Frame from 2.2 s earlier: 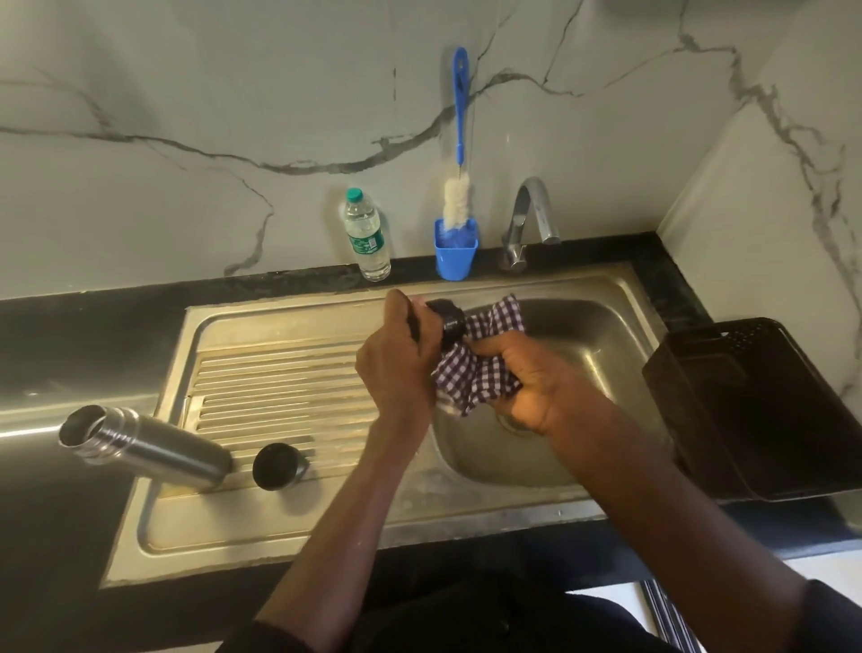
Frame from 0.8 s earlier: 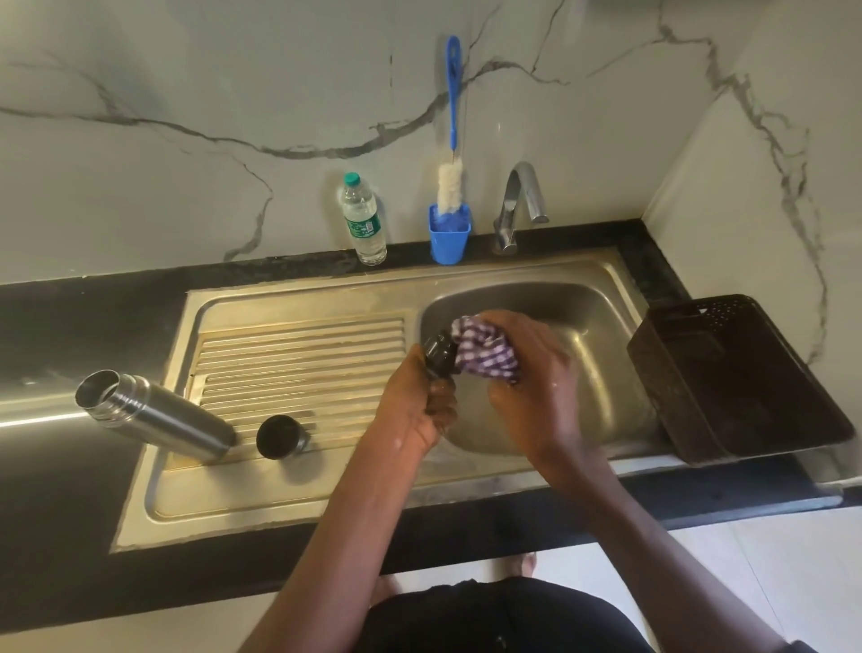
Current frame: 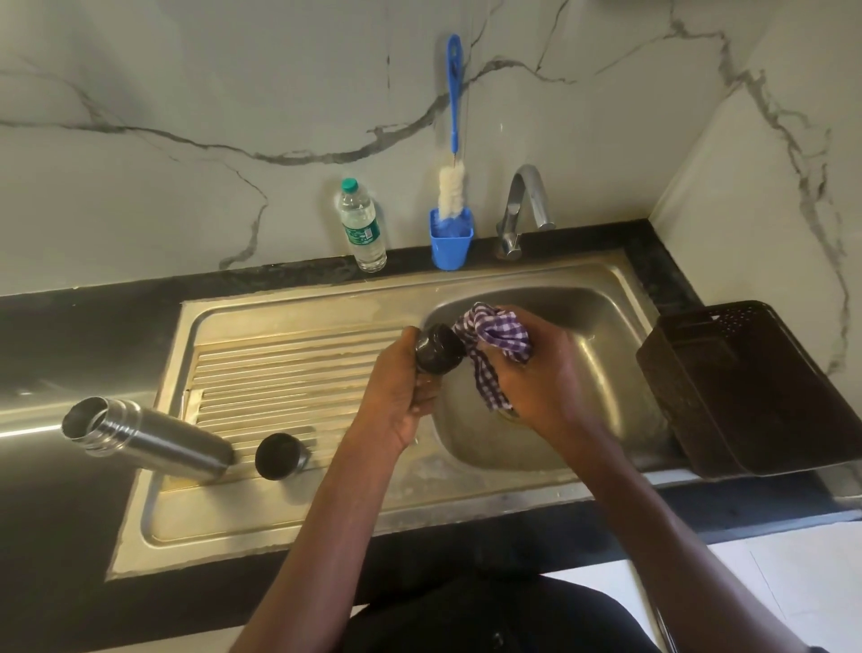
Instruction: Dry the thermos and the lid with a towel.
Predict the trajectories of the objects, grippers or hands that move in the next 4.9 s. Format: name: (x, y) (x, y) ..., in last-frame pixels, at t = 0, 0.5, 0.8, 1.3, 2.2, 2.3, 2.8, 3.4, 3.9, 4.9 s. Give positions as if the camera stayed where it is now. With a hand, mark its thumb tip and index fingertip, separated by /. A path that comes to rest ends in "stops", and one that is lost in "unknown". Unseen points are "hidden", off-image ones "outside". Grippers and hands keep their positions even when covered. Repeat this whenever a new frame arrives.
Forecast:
black thermos stopper lid: (439, 349) (445, 325) (448, 313) (453, 289) (434, 344) (432, 344) (423, 346) (372, 367) (331, 384) (350, 417)
purple checkered towel: (493, 345) (448, 351) (465, 313) (470, 322) (470, 348) (446, 372) (444, 349) (411, 382) (435, 421) (430, 438)
left hand: (423, 331)/(436, 348) (430, 305)/(445, 317) (434, 286)/(442, 299) (432, 261)/(427, 281) (446, 330)/(458, 344) (434, 327)/(458, 339) (387, 334)/(405, 353) (389, 357)/(413, 362) (308, 387)/(322, 376) (371, 433)/(337, 406)
right hand: (488, 342)/(476, 311) (468, 376)/(435, 308) (469, 332)/(447, 278) (461, 323)/(450, 304) (460, 370)/(447, 312) (460, 385)/(439, 326) (449, 368)/(425, 326) (432, 397)/(401, 336) (435, 437)/(434, 408) (427, 425)/(435, 417)

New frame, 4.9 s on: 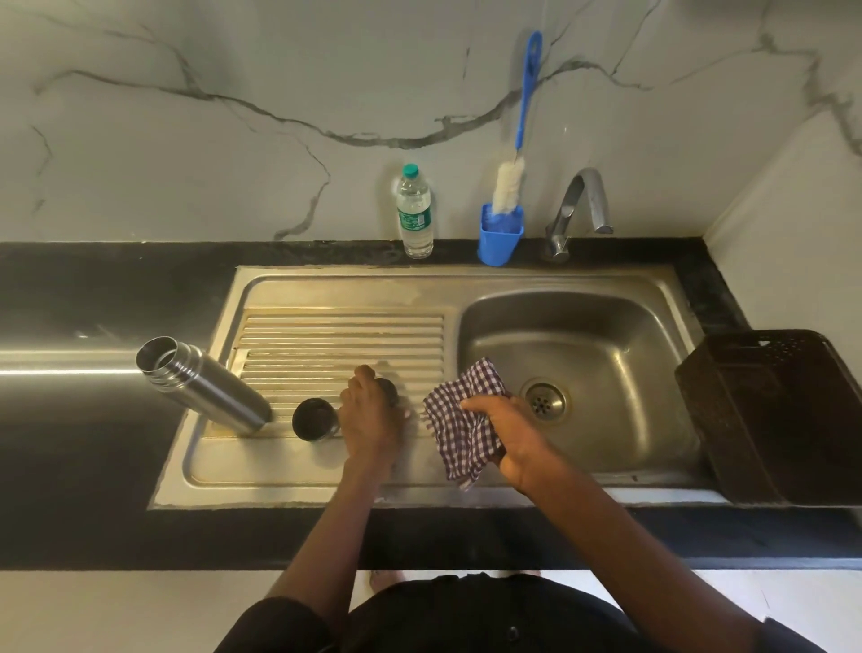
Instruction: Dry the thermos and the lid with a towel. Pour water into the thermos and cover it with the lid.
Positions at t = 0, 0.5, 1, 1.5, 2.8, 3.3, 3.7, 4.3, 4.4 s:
purple checkered towel: (463, 421) (504, 386) (744, 377) (782, 419) hidden hidden hidden (763, 416) (763, 416)
clear plastic water bottle with green label: (415, 215) (415, 215) (415, 215) (415, 215) (415, 215) (414, 215) (420, 224) (489, 342) (502, 351)
small green bottle cap: (411, 171) (411, 171) (411, 171) (411, 171) (411, 171) (410, 172) (431, 175) (464, 258) (480, 264)
left hand: (403, 411)/(374, 381) (491, 367)/(465, 364) (716, 374)/(705, 352) (791, 379)/(793, 377) (401, 311)/(365, 285) (395, 318)/(363, 291) (396, 319)/(368, 296) (456, 256)/(481, 254) (475, 261)/(495, 257)
right hand: (462, 408)/(470, 402) (521, 366)/(517, 363) (779, 370)/(792, 356) (798, 407)/(792, 401) (430, 319)/(449, 278) (382, 231)/(428, 221) (397, 236)/(416, 231) (477, 315)/(448, 342) (484, 327)/(458, 350)

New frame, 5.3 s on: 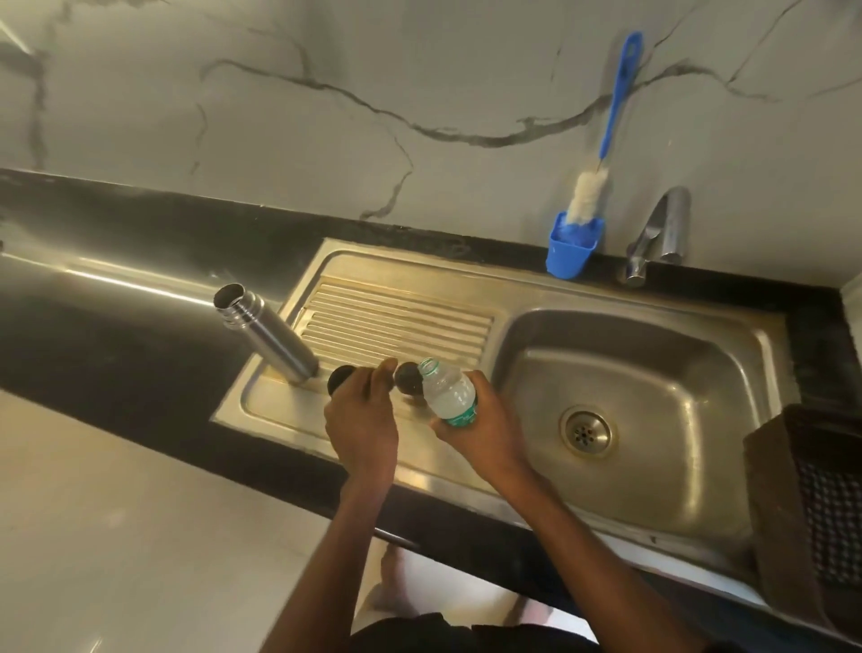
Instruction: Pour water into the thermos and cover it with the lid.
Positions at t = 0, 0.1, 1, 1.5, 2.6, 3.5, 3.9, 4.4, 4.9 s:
clear plastic water bottle with green label: (453, 397) (447, 395) (353, 333) (349, 325) (632, 335) (592, 254) (593, 250) (595, 239) (607, 226)
small green bottle cap: (397, 402) (386, 415) (394, 430) (394, 430) (394, 430) hidden hidden hidden hidden
stainless steel thermos: (267, 334) (267, 334) (267, 334) (269, 321) (533, 335) (496, 288) (498, 289) (499, 282) (509, 271)
left hand: (385, 372)/(395, 385) (378, 398)/(387, 410) (265, 342)/(215, 330) (287, 327)/(256, 299) (556, 360)/(534, 307) (523, 302)/(492, 270) (525, 301)/(494, 269) (528, 294)/(495, 265) (536, 285)/(506, 253)
right hand: (426, 425)/(449, 383) (421, 422)/(445, 386) (321, 349)/(355, 312) (317, 339)/(352, 303) (590, 348)/(632, 311) (573, 283)/(594, 216) (575, 278)/(595, 207) (576, 268)/(598, 195) (583, 255)/(607, 181)

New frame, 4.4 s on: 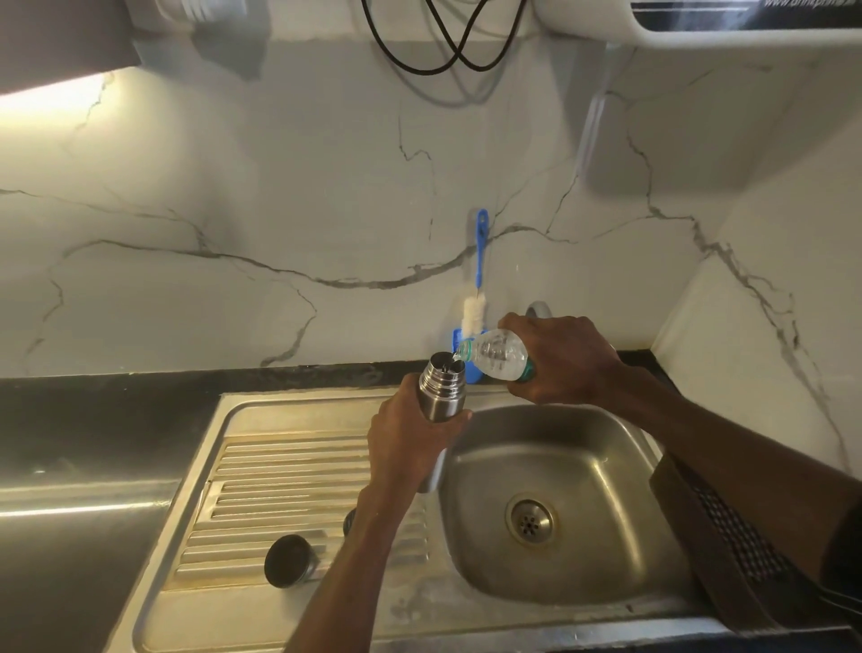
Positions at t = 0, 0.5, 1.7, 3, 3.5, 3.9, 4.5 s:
clear plastic water bottle with green label: (510, 357) (516, 346) (526, 341) (529, 336) (527, 334) (526, 330) (525, 326)
right hand: (503, 382)/(502, 324) (506, 370)/(505, 313) (514, 365)/(511, 301) (527, 366)/(523, 304) (523, 356)/(516, 295) (524, 352)/(517, 297) (520, 346)/(516, 291)

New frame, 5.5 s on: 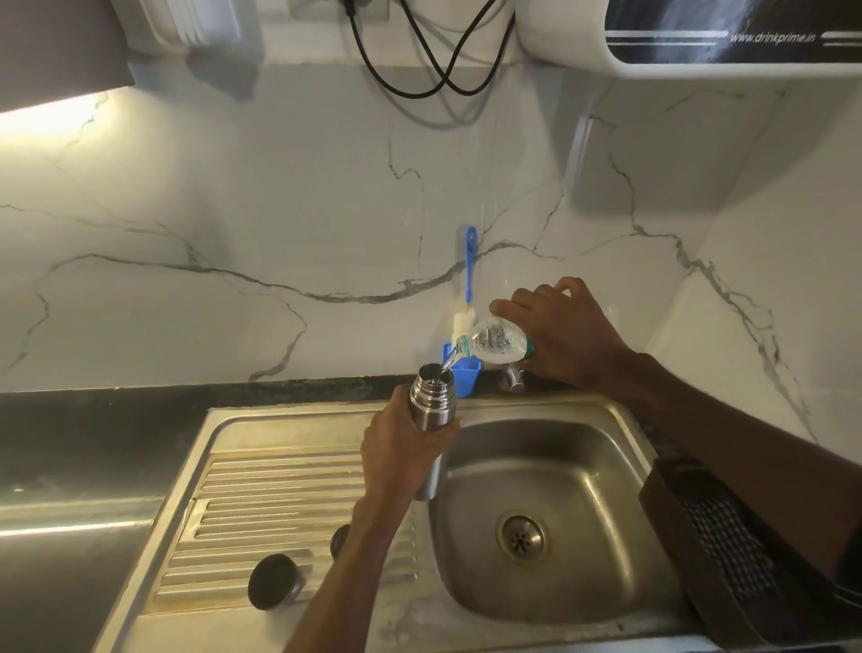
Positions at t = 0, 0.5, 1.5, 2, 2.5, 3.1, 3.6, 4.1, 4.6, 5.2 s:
clear plastic water bottle with green label: (509, 342) (508, 336) (511, 335) (511, 335) (507, 333) (505, 328) (495, 321) (468, 306) (395, 305) (343, 437)
stainless steel thermos: (431, 415) (433, 410) (436, 417) (436, 418) (434, 419) (434, 417) (434, 420) (417, 423) (366, 414) (268, 434)
left hand: (460, 420)/(427, 403) (462, 416)/(428, 398) (464, 420)/(430, 405) (466, 422)/(431, 406) (461, 422)/(426, 406) (462, 419)/(425, 407) (460, 420)/(423, 410) (443, 424)/(405, 414) (390, 415)/(353, 403) (294, 433)/(256, 422)
right hand: (509, 358)/(502, 307) (516, 353)/(500, 300) (522, 355)/(501, 299) (524, 350)/(500, 297) (520, 350)/(495, 296) (519, 341)/(492, 294) (525, 322)/(483, 291) (483, 298)/(432, 297) (412, 297)/(359, 307) (306, 443)/(349, 412)

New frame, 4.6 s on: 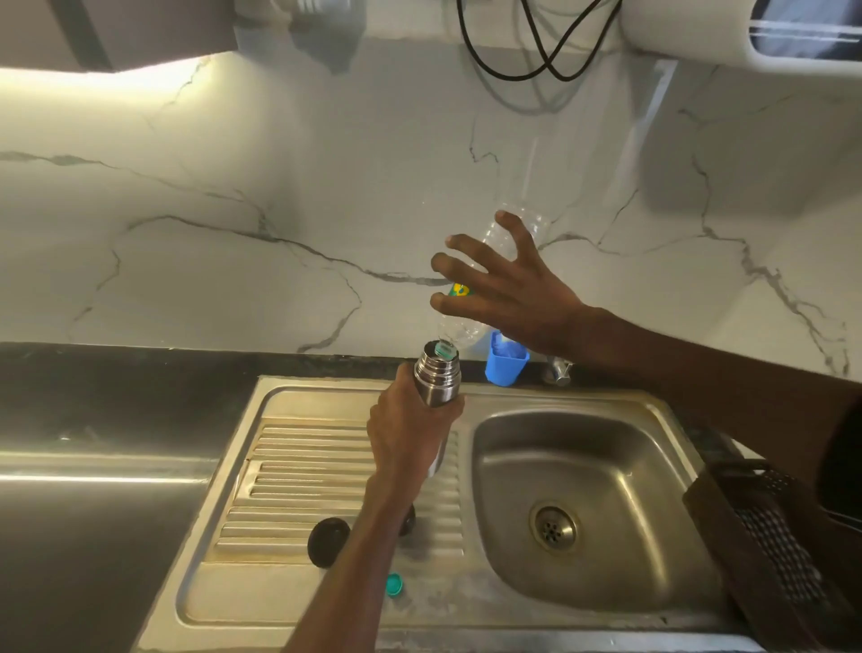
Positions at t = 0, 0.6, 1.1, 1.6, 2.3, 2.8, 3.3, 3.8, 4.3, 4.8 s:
clear plastic water bottle with green label: (482, 285) (410, 411) (383, 453) (389, 484) (450, 531) (486, 485) (508, 461) (550, 476) (495, 450) (457, 335)
small green bottle cap: (393, 584) (393, 584) (393, 584) (393, 584) (397, 586) (420, 447) (457, 425) (499, 401) (466, 386) (459, 311)
stainless steel thermos: (435, 390) (336, 402) (306, 432) (307, 443) stops
left hand: (462, 393)/(426, 378) (363, 403)/(327, 390) (335, 430)/(294, 415) (319, 443)/(263, 433) (402, 578)/(393, 564) (433, 450)/(419, 434) (475, 424)/(470, 419) (493, 410)/(503, 400) (459, 383)/(460, 375) (414, 434)/(416, 422)
right hand: (501, 279)/(447, 285) (376, 413)/(414, 388) (351, 454)/(387, 420) (359, 477)/(394, 440) (423, 535)/(446, 490) (462, 505)/(480, 458) (490, 480)/(506, 419) (531, 424)/(500, 449) (483, 426)/(474, 427) (443, 340)/(466, 327)

